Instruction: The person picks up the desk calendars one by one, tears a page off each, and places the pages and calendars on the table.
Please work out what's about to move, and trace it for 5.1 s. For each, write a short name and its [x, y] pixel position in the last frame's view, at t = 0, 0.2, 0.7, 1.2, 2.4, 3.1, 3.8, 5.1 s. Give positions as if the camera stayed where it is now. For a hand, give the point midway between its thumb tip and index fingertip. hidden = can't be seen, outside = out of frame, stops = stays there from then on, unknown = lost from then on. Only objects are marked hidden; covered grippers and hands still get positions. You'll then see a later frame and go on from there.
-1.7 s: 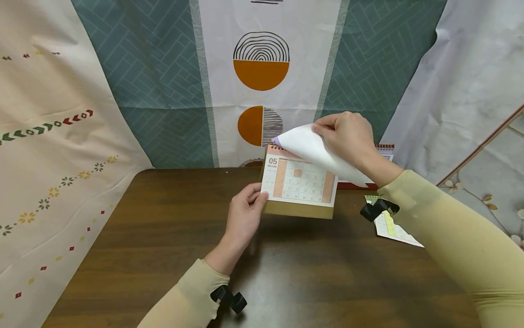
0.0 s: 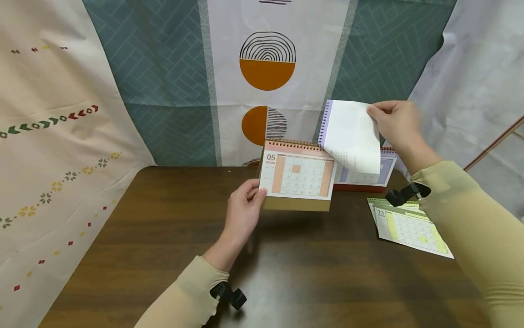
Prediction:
purple and white April calendar page: [350, 134] [361, 131] [385, 139] hidden [438, 187] [449, 200] [414, 226] [415, 224]
right hand: [367, 107] [381, 108] [414, 117] unknown

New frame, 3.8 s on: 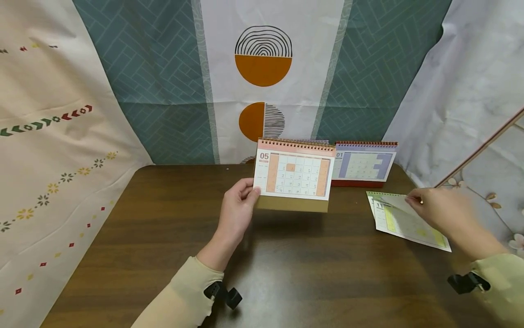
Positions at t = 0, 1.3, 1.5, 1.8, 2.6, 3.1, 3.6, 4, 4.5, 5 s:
desk calendar with orange page and tan base: [293, 176] [292, 176] [292, 179] [292, 182] [277, 187] [264, 190] [248, 192] [237, 192] [230, 185] [229, 177]
purple and white April calendar page: [413, 221] [415, 220] [416, 220] [422, 228] stops
left hand: [259, 186] [258, 187] [259, 189] [259, 192] [243, 199] [231, 202] [216, 206] [205, 206] [200, 199] [200, 189]
right hand: [406, 202] [385, 234] [380, 227] [352, 208] [302, 204] [290, 205] [277, 205] [265, 202] [257, 194] [253, 187]

